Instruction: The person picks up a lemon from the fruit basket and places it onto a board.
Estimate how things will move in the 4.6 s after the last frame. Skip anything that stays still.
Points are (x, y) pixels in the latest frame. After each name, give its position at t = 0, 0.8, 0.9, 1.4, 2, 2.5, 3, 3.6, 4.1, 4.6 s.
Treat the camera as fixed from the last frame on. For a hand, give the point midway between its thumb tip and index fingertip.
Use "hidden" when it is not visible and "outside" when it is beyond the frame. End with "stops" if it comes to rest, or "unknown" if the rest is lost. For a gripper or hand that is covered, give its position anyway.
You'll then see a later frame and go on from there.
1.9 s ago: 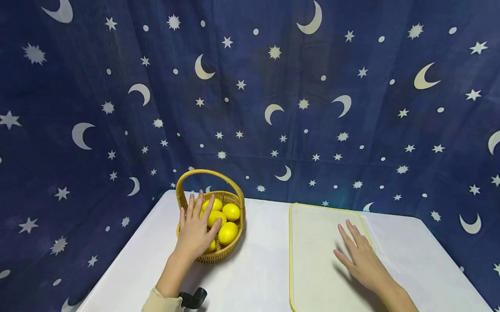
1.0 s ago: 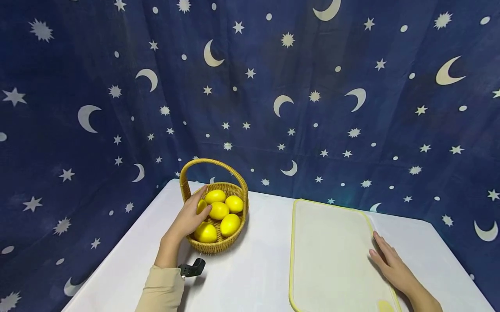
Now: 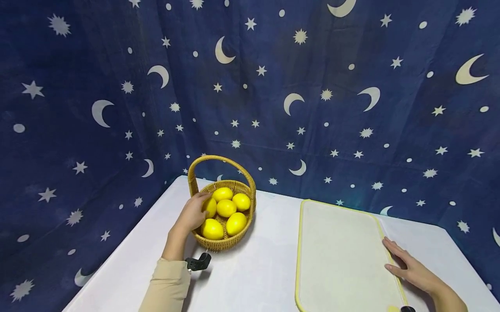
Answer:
yellow lemon: (209, 207) (211, 206) (211, 206) (210, 202) (230, 208) (279, 210) (295, 209) (306, 207) (307, 209) (309, 210)
left hand: (211, 203) (215, 204) (216, 204) (215, 200) (239, 206) (282, 202) (299, 207) (312, 208) stops

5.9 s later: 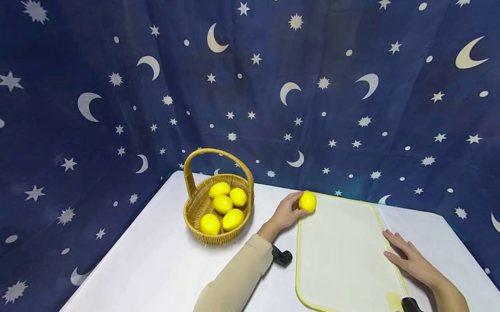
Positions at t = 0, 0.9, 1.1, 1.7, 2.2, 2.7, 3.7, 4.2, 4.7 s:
yellow lemon: (307, 202) (316, 202) stops
left hand: (308, 202) (311, 202) (324, 203) (322, 205) (319, 205) (319, 205) (319, 205) (320, 205) (317, 208)

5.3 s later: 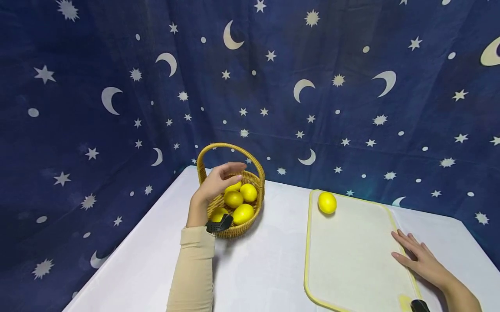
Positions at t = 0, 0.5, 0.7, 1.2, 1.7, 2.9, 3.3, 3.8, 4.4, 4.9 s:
yellow lemon: (234, 199) (234, 199) (234, 199) (234, 199) (231, 203) (239, 193) (281, 209) (317, 213) (320, 223) (319, 221)
left hand: (245, 172) (235, 177) (233, 182) (231, 183) (230, 199) (244, 194) (284, 211) (320, 214) (322, 224) (319, 218)

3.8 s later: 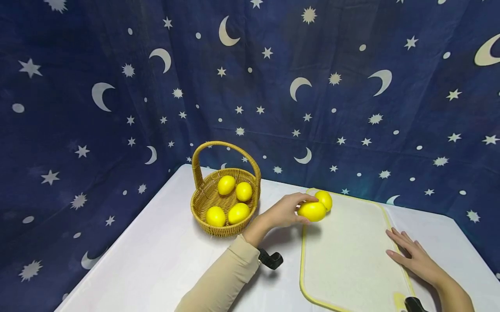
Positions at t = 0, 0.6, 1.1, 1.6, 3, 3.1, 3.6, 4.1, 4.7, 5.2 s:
yellow lemon: (312, 211) (315, 222) stops
left hand: (316, 213) (318, 223) (315, 217) (322, 218) (321, 218) (320, 216) (317, 213) (282, 215) (230, 196) (226, 209)

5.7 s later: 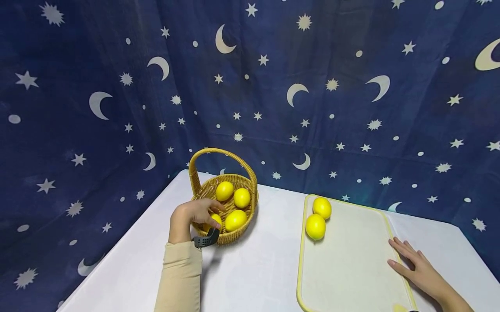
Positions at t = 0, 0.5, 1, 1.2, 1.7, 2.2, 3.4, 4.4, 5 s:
yellow lemon: (213, 222) (216, 221) (219, 217) (220, 216) (221, 213) (222, 210) (239, 204) (299, 250) (304, 251)
left hand: (224, 221) (224, 222) (226, 220) (226, 215) (226, 212) (227, 210) (245, 205) (304, 253) (309, 254)

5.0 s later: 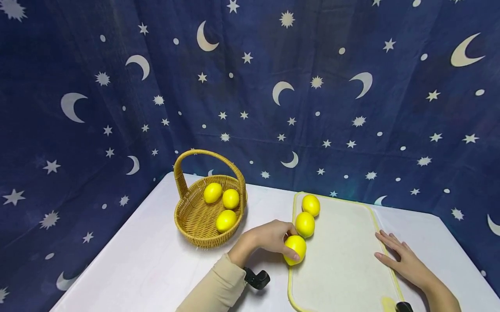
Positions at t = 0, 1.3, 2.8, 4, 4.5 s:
yellow lemon: (295, 250) (303, 250) stops
left hand: (299, 252) (306, 256) (307, 253) (230, 193) (226, 181)

